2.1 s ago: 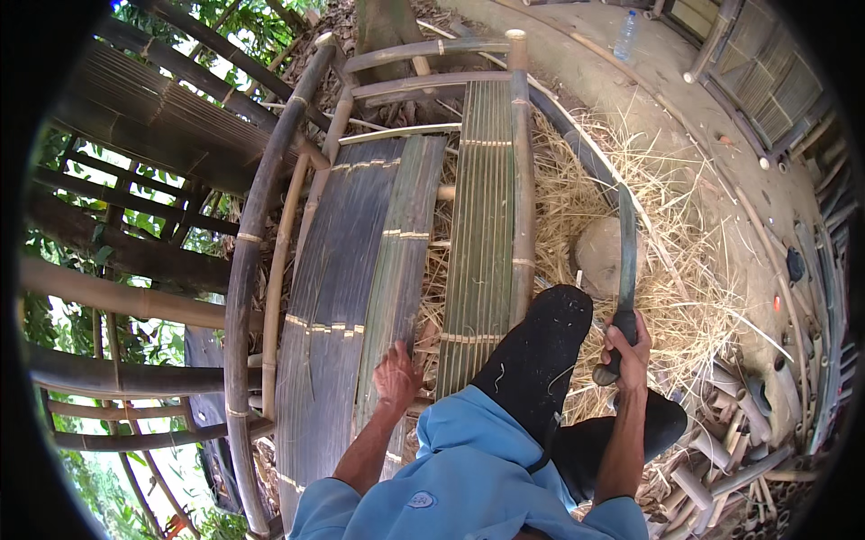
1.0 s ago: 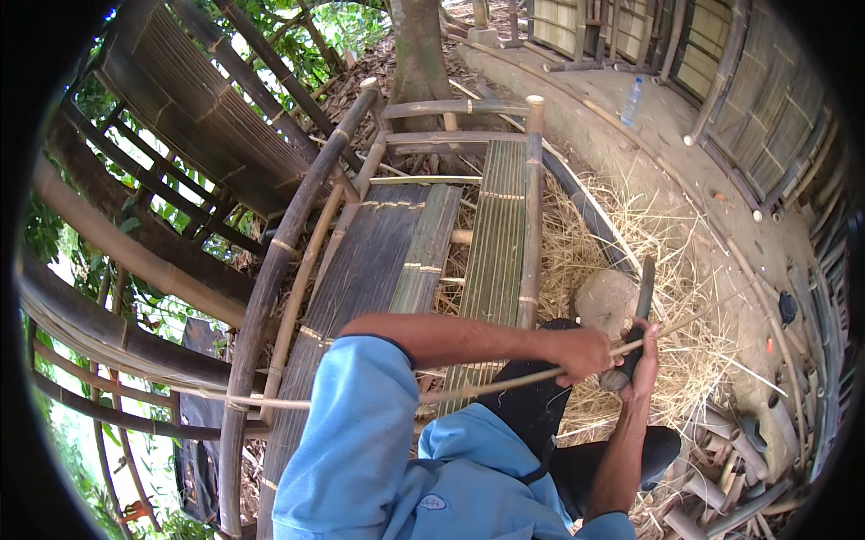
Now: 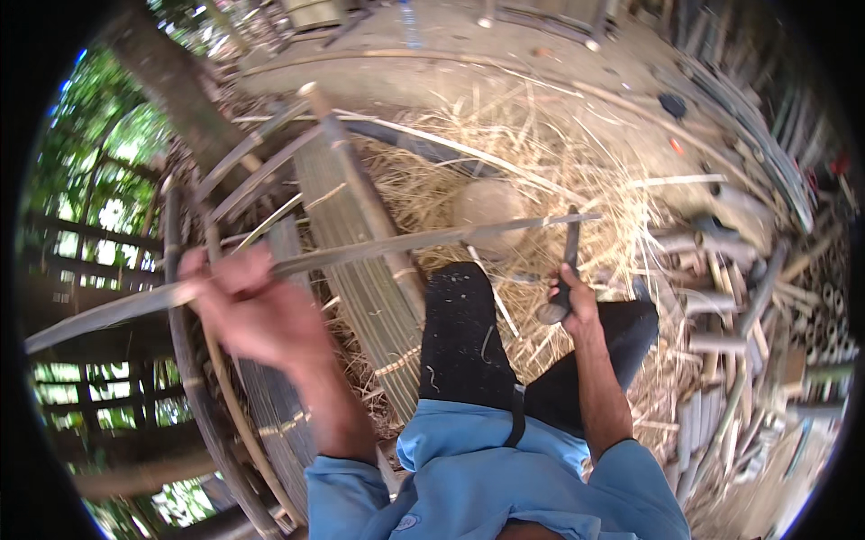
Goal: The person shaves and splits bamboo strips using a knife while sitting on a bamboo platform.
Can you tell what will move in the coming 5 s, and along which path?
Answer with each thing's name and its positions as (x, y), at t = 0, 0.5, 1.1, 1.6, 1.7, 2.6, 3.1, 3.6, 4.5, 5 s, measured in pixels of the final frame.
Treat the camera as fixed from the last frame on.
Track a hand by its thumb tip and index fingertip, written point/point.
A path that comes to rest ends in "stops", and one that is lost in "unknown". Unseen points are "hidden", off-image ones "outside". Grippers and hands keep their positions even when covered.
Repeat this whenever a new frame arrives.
machete with dark handle: (570, 256) (544, 293) (483, 278) (402, 248) (376, 264) (394, 257) (441, 246) (517, 277) (441, 233) (432, 266)
long thin bamboo strip: (338, 255) (350, 268) (393, 257) (403, 271) (395, 274) (388, 266) (397, 257) (391, 245) (410, 262) (402, 271)
right hand: (564, 262)/(559, 268) (527, 315)/(535, 309) (485, 315)/(496, 288) (453, 316)/(471, 299) (451, 319)/(468, 300) (454, 298)/(463, 290) (469, 283)/(476, 277) (519, 301)/(528, 295) (472, 292)/(484, 284) (470, 291)/(483, 283)

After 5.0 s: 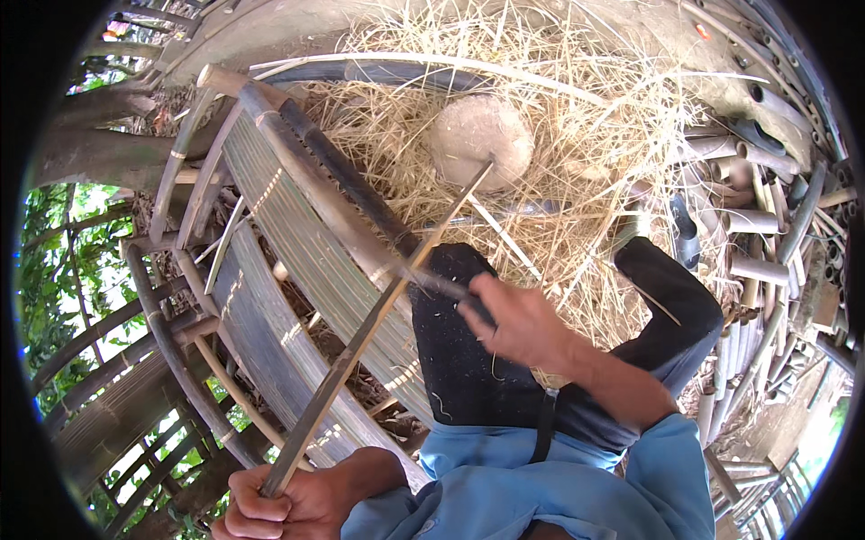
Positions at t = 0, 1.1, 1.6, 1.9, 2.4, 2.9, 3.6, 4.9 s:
machete with dark handle: (412, 274) (520, 207) (411, 292) (308, 402) (435, 251) (521, 205) (290, 414) (433, 224)
long thin bamboo strip: (358, 344) (331, 333) (336, 392) (349, 370) (352, 359) (357, 312) (351, 404) (354, 327)
left hand: outside outside/(182, 532) outside outside outside outside/(192, 539) outside outside
right hand: (471, 296)/(487, 281) (533, 245)/(544, 234) (447, 339)/(463, 321) (435, 401)/(450, 388) (473, 288)/(491, 275) (527, 230)/(538, 221) (444, 427)/(455, 395) (489, 253)/(499, 243)

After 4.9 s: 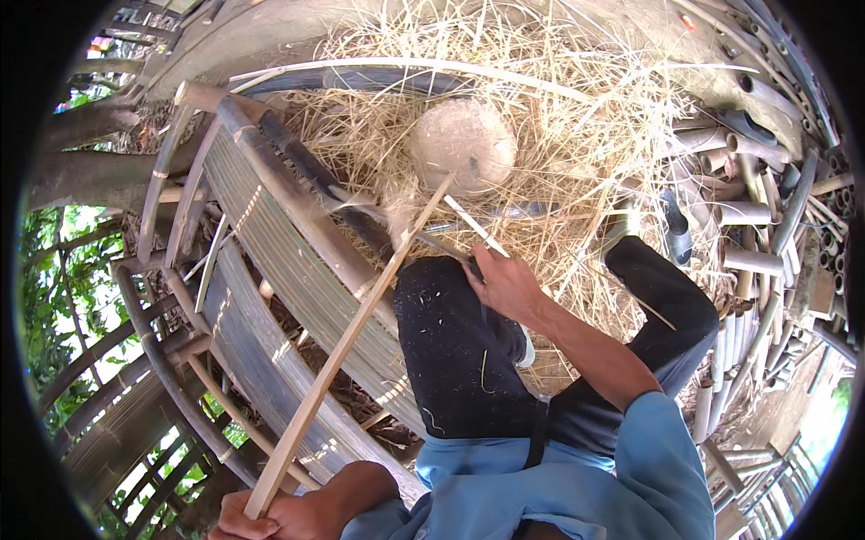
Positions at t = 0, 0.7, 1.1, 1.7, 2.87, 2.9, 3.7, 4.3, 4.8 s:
machete with dark handle: (419, 235) (333, 314) (397, 294) (545, 165) (476, 313) (461, 333) (676, 49) (470, 338) (548, 192)
long thin bamboo strip: (338, 354) (340, 373) (336, 377) (206, 286) (544, 213) (540, 228) (538, 295) (494, 312) (449, 295)
left hand: outside outside outside (263, 272)/(248, 204) (490, 362)/(498, 332) (495, 363)/(503, 336) (460, 442)/(462, 420) (470, 413)/(480, 379) (431, 433)/(443, 409)
right hand: (477, 262)/(488, 252) (438, 330)/(455, 311) (464, 298)/(480, 289) (562, 227)/(577, 218) (573, 368)/(617, 314) (553, 385)/(608, 325) (702, 113)/(700, 134) (511, 382)/(566, 346) (602, 265)/(624, 243)

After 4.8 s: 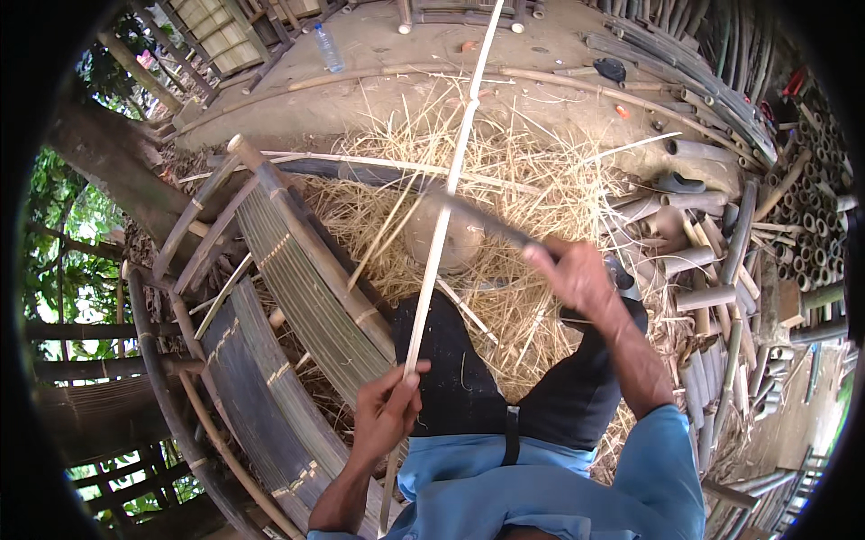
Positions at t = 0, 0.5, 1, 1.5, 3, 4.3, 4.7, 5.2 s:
machete with dark handle: (489, 223) (470, 243) (431, 281) (421, 343) (477, 246) (600, 151) (475, 253) (502, 238)
long thin bamboo strip: (432, 270) (433, 273) (428, 300) (427, 303) (440, 267) (503, 330) (451, 278) (470, 281)
left hand: (417, 379)/(427, 368) (430, 381)/(431, 368) (433, 356)/(433, 330) (430, 363)/(431, 347) (433, 330)/(436, 312) (418, 460)/(421, 460) (444, 347)/(445, 325) (447, 370)/(451, 351)
right hand: (525, 256)/(546, 254) (502, 263)/(521, 253) (469, 311)/(497, 305) (457, 356)/(493, 333) (500, 283)/(517, 288) (600, 176)/(613, 196) (501, 282)/(511, 287) (507, 270)/(521, 278)

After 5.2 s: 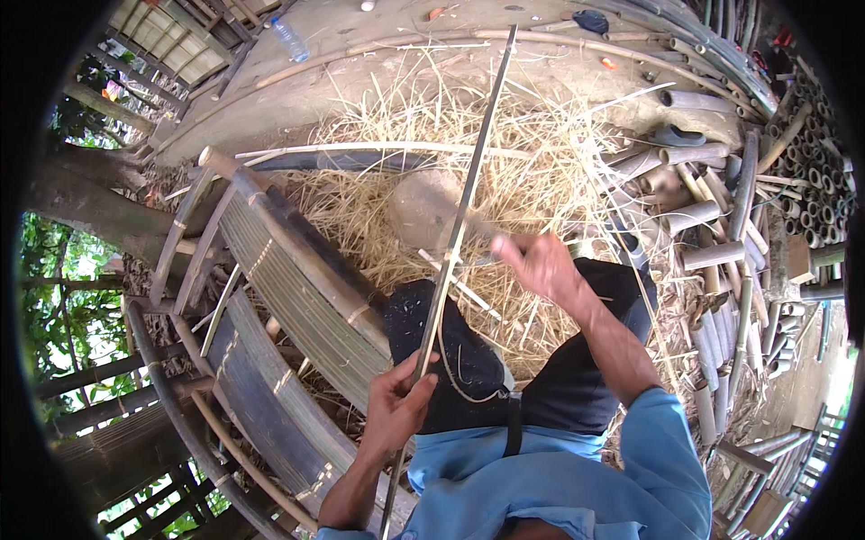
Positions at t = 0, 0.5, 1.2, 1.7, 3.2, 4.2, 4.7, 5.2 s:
machete with dark handle: (476, 223) (572, 131) (432, 259) (494, 154) (587, 111) (489, 146) (276, 319) (370, 294)
long thin bamboo strip: (445, 277) (478, 289) (445, 294) (443, 297) (492, 301) (340, 269) (205, 366) (186, 426)
left hand: (433, 376)/(435, 354) (415, 468)/(418, 458) (430, 400)/(439, 376) (417, 470)/(425, 458) (411, 479)/(421, 470) (320, 412)/(325, 385) unknown
right hand: (484, 260)/(504, 262) (577, 157)/(585, 154) (465, 287)/(498, 282) (522, 185)/(535, 168) (599, 142)/(597, 130) (453, 174)/(447, 200) (357, 367)/(342, 339) (426, 361)/(405, 324)

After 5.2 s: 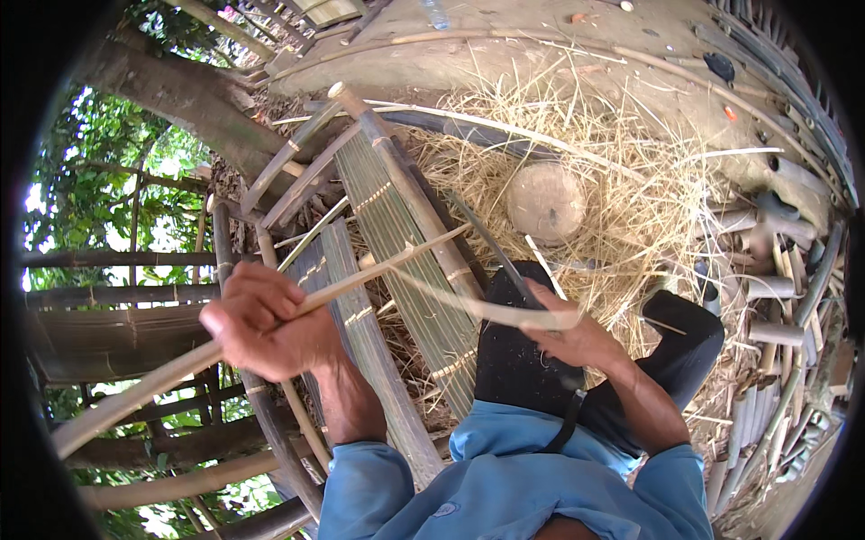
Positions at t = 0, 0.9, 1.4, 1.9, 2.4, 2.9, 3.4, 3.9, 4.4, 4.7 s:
machete with dark handle: (497, 252) (432, 267) (474, 236) (400, 267) (464, 256) (463, 269) (455, 285) (508, 245) (563, 270) (559, 253)
long thin bamboo strip: (304, 305) (400, 259) (392, 251) (396, 269) (394, 275) (377, 282) (381, 288) (380, 259) (432, 268) (477, 238)
left hand: (200, 325)/(254, 326) (258, 333)/(308, 340) (238, 331)/(286, 348) (317, 346)/(352, 335) (312, 353)/(346, 341) (281, 392)/(325, 335) (293, 406)/(326, 341) (219, 381)/(276, 319) (146, 419)/(202, 375) (290, 303)/(364, 267)
right hand: (528, 329)/(519, 291) (453, 301)/(464, 278) (491, 276)/(499, 265) (459, 306)/(469, 284) (468, 305)/(475, 284) (478, 299)/(488, 284) (467, 308)/(475, 289) (523, 270)/(535, 260) (569, 299)/(581, 285) (567, 274)/(580, 268)

